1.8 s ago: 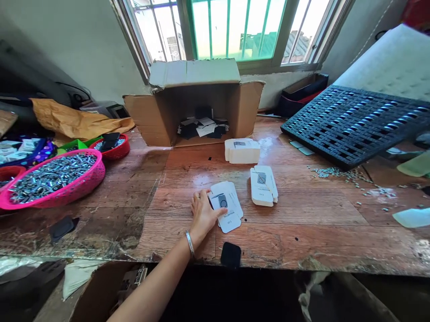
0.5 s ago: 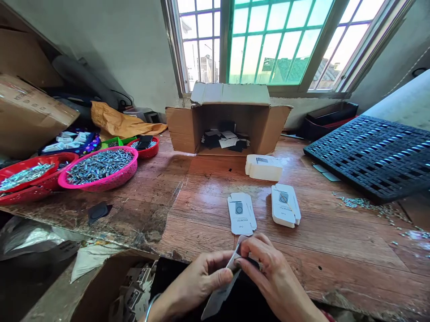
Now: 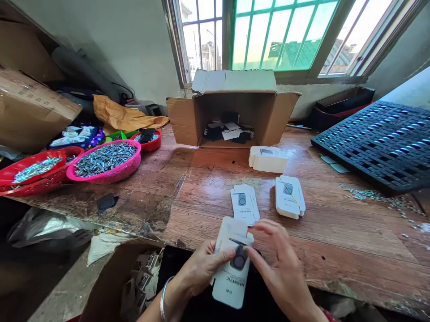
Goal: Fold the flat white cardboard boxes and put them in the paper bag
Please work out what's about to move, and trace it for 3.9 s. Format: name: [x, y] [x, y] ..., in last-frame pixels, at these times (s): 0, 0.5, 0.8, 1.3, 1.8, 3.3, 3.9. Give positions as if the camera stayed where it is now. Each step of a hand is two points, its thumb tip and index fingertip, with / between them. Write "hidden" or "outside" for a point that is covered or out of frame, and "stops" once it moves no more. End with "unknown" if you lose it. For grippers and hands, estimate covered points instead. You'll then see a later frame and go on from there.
white printed cardboard box: [232, 262] [243, 256] [242, 273] [234, 276] [235, 285] [234, 320] outside
left hand: [238, 252]/[242, 260] [244, 248]/[229, 221] [247, 259]/[237, 248] [242, 257]/[228, 238] [243, 279]/[232, 251] [231, 301]/[230, 282] [227, 302]/[224, 299]
right hand: [249, 244]/[253, 234] [249, 238]/[254, 223] [251, 240]/[249, 252] [243, 248]/[236, 248] [245, 252]/[234, 254] [242, 293]/[235, 285] [243, 298]/[234, 291]

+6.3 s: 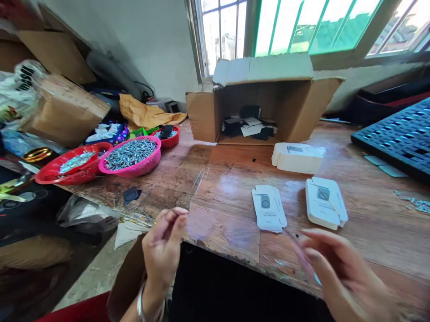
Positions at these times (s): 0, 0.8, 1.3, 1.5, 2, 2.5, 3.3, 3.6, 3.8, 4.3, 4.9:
white printed cardboard box: [268, 207] [269, 210] [253, 271] [263, 277] [257, 255] [263, 265] [265, 279] [261, 283] [260, 290] [259, 292] outside
left hand: [180, 215]/[182, 213] [162, 185]/[158, 180] [254, 269]/[276, 270] [261, 274]/[275, 282] [251, 239]/[240, 221] [255, 249]/[251, 236] [257, 255]/[259, 252] [252, 252]/[238, 225] [256, 257]/[249, 234] [256, 260]/[252, 238] [245, 296]/[242, 288]

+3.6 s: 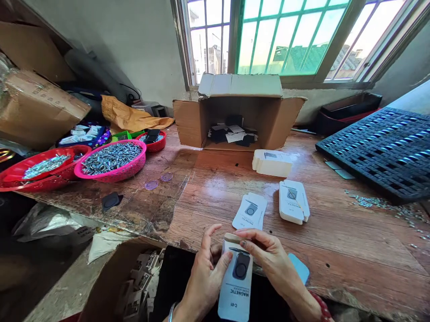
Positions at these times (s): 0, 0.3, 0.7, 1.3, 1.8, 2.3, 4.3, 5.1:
white printed cardboard box: [236, 276] [236, 282] [235, 285] [233, 315] [233, 319] outside hidden hidden
thin-framed eyeglasses with purplish lenses: [159, 182] [159, 182] [159, 182] [159, 182] [159, 182] [159, 182] hidden [129, 148]
left hand: [231, 249]/[220, 226] [233, 253]/[229, 234] [233, 256]/[232, 237] [224, 291]/[222, 285] [231, 298]/[231, 292] [227, 301]/[233, 299] unknown
right hand: [241, 239]/[235, 239] [239, 246]/[234, 245] [243, 249]/[237, 253] [236, 292]/[232, 279] [239, 282]/[244, 295] [241, 298]/[239, 303] unknown

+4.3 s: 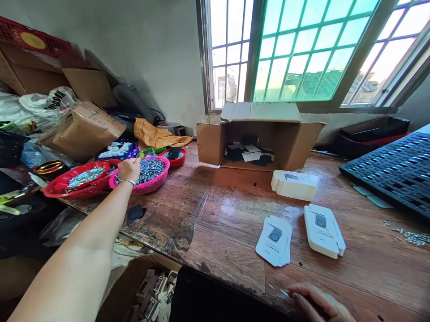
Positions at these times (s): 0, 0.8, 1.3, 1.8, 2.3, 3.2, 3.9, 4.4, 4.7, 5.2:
white printed cardboard box: [274, 241] [274, 241] [273, 238] [248, 271] [254, 300] [257, 307] [260, 297] [258, 281] [266, 313] outside

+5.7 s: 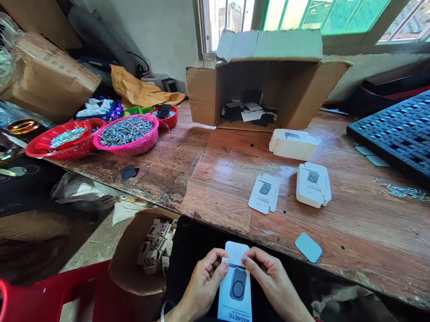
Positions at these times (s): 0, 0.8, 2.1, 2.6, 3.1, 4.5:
white printed cardboard box: [236, 284] [241, 284] [237, 295] [233, 295] [154, 240] hidden
white printed cardboard box: [264, 193] [264, 193] [264, 193] [264, 193] [264, 193] [253, 240]
left hand: [230, 263]/[230, 265] [242, 270]/[231, 245] [234, 275]/[230, 267] [231, 276]/[226, 273] [154, 224]/[146, 224] [253, 251]/[267, 241]
right hand: [242, 255]/[243, 264] [243, 258]/[238, 259] [245, 279]/[244, 262] [236, 279]/[239, 278] [262, 202]/[261, 187] [260, 248]/[264, 242]

